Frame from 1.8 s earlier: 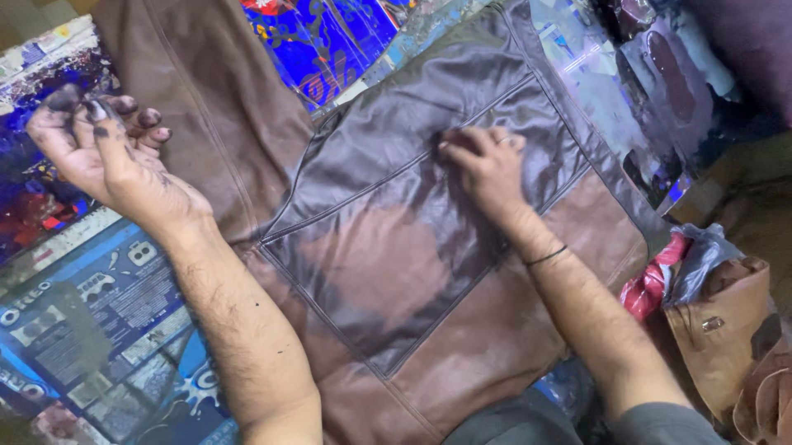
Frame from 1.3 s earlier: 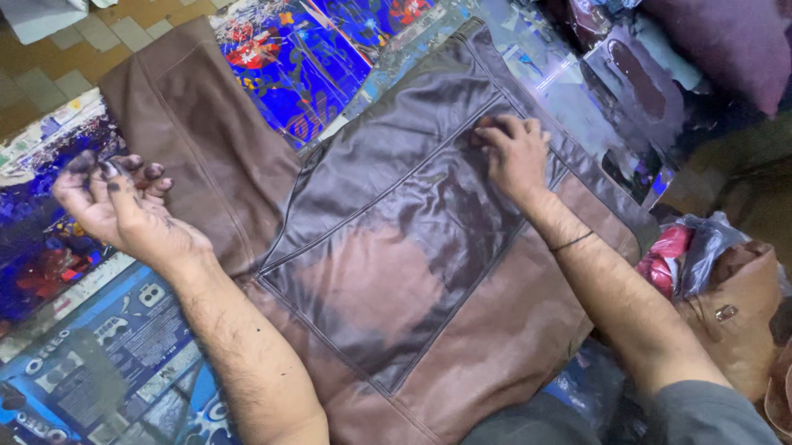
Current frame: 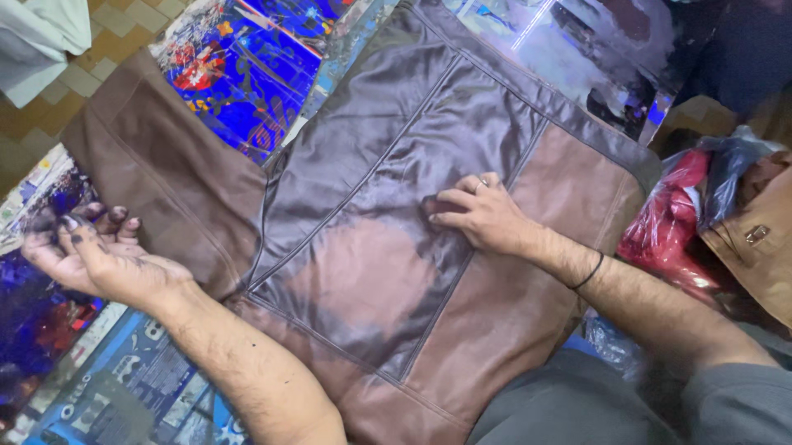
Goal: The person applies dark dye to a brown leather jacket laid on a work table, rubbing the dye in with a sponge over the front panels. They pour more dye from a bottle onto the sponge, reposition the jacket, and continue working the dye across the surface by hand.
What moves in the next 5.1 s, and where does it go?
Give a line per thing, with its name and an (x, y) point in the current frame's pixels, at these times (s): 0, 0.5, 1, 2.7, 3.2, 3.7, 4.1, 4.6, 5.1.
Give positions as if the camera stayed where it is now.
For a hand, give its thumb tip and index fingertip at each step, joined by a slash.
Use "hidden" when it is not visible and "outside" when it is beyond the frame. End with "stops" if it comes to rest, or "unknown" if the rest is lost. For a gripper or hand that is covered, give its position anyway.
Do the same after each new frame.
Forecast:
brown leather jacket: (386, 220) (386, 220) (386, 220) (386, 220) (374, 232) (364, 242) (374, 232) (384, 232) (384, 232)
dark dye sponge: (437, 209) (492, 196) (505, 113) outside (604, 37) (574, 127) (553, 149) (438, 228) (393, 259)
left hand: (71, 222)/(42, 221) (73, 219)/(54, 215) (131, 203)/(108, 199) unknown
right hand: (463, 221)/(438, 215) (520, 210)/(496, 203) (504, 134)/(493, 125) (619, 14)/outside (610, 35)/(596, 30) (591, 126)/(586, 101) (575, 137)/(546, 124) (452, 246)/(438, 234) (415, 256)/(392, 256)

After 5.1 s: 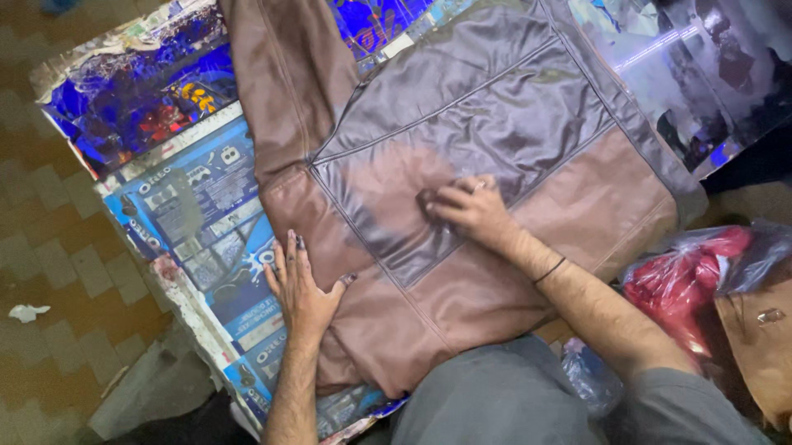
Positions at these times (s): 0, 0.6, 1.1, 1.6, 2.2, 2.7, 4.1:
dark dye sponge: (434, 201) (431, 132) (462, 232) (476, 194) (471, 214) (477, 166) (723, 64)
left hand: (350, 280)/(300, 239) (349, 282)/(302, 241) (360, 290)/(339, 254) (362, 294)/(336, 257) (364, 292)/(337, 254) (390, 302)/(352, 272) (353, 310)/(320, 285)
right hand: (455, 207)/(435, 198) (436, 156)/(421, 145) (482, 242)/(453, 233) (466, 211)/(461, 194) (479, 232)/(456, 220) (489, 184)/(470, 172) (717, 71)/(721, 50)

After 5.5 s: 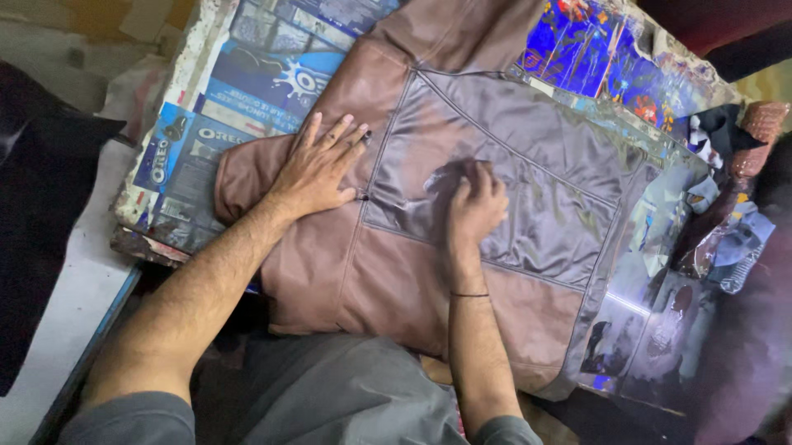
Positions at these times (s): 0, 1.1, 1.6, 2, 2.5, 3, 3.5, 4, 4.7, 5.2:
dark dye sponge: (474, 174) (439, 153) (467, 132) (426, 121) (410, 120) (415, 107) (416, 116) (532, 188) (441, 111) (538, 208)
left hand: (353, 195)/(362, 143) (354, 207)/(368, 154) (375, 129)/(387, 99) (372, 133)/(384, 102) (373, 129)/(383, 96) (372, 129)/(381, 94) (368, 132)/(377, 99) (369, 131)/(379, 93) (366, 129)/(375, 92) (356, 167)/(364, 134)
right hand: (462, 183)/(475, 168) (443, 173)/(445, 153) (458, 147)/(462, 130) (426, 143)/(420, 122) (421, 143)/(402, 121) (422, 128)/(414, 108) (420, 138)/(413, 117) (527, 202)/(530, 184) (435, 136)/(437, 114) (528, 218)/(538, 201)

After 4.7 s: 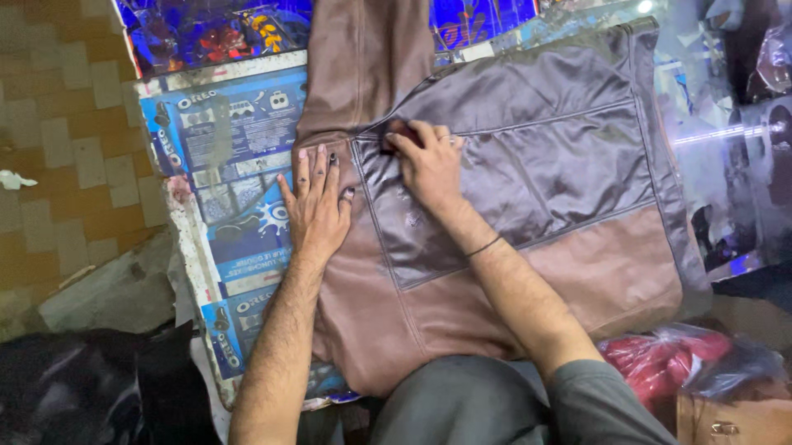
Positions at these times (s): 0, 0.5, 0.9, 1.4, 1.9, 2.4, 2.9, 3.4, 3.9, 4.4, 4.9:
dark dye sponge: (397, 135) (547, 148) (429, 167) (420, 198) (406, 172) (451, 175) (435, 242) (425, 224) (483, 237) (448, 242) (412, 260)
left hand: (349, 195)/(335, 160) (363, 231)/(350, 201) (359, 245)/(341, 215) (361, 240)/(341, 210) (396, 287)/(362, 251) (396, 286)/(362, 250) (395, 295)/(366, 257) stops
right hand: (408, 158)/(396, 140) (544, 163)/(543, 142) (429, 191)/(415, 180) (443, 207)/(417, 204) (422, 197)/(400, 189) (460, 195)/(437, 189) (457, 245)/(434, 236) (439, 242)/(418, 230) (481, 266)/(464, 245) (460, 263)/(437, 251) (435, 268)/(411, 261)

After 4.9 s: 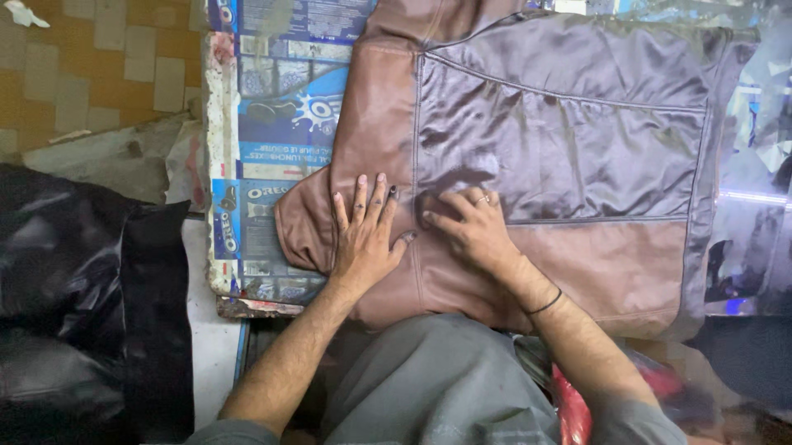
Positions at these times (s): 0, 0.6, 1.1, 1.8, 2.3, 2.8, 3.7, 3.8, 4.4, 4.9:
dark dye sponge: (434, 208) (432, 216) (428, 231) (455, 218) (432, 100) (450, 231) (452, 241) (476, 238) (499, 225) (557, 186)
left hand: (410, 239)/(391, 191) (407, 254)/(390, 190) (402, 262)/(388, 197) (398, 270)/(382, 204) (389, 274)/(372, 214) (383, 275)/(371, 220) (391, 254)/(382, 193) stops
right hand: (454, 223)/(433, 208) (447, 239)/(423, 219) (441, 251)/(424, 231) (462, 246)/(442, 223) (449, 119)/(426, 105) (470, 250)/(444, 233) (452, 259)/(449, 238) (477, 256)/(473, 235) (502, 244)/(494, 226) (543, 207)/(534, 188)

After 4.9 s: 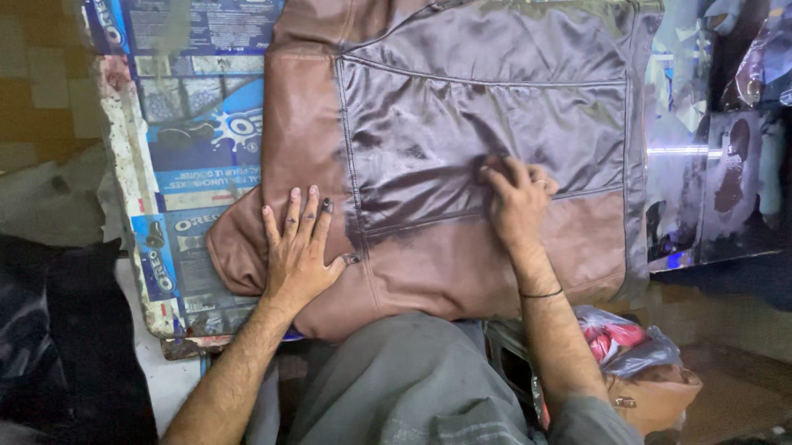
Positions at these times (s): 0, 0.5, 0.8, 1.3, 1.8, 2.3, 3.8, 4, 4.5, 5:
dark dye sponge: (496, 171) (458, 178) (449, 188) (504, 156) (433, 176) (492, 133) (454, 120) (414, 142) (382, 119) (474, 100)
left hand: (346, 260)/(325, 203) (347, 262)/(326, 202) (346, 261)/(326, 202) (346, 258)/(325, 202) (302, 171)/(273, 138) (282, 153)/(258, 123) (332, 225)/(308, 185) (333, 225)/(309, 185) (329, 228)/(305, 188) (292, 133)/(249, 95)
right hand: (487, 193)/(475, 176) (484, 194)/(465, 177) (474, 197)/(455, 182) (488, 178)/(478, 166) (449, 184)/(443, 170) (475, 153)/(476, 136) (452, 141)/(447, 124) (420, 163)/(407, 151) (394, 138)/(379, 121) (469, 119)/(474, 97)

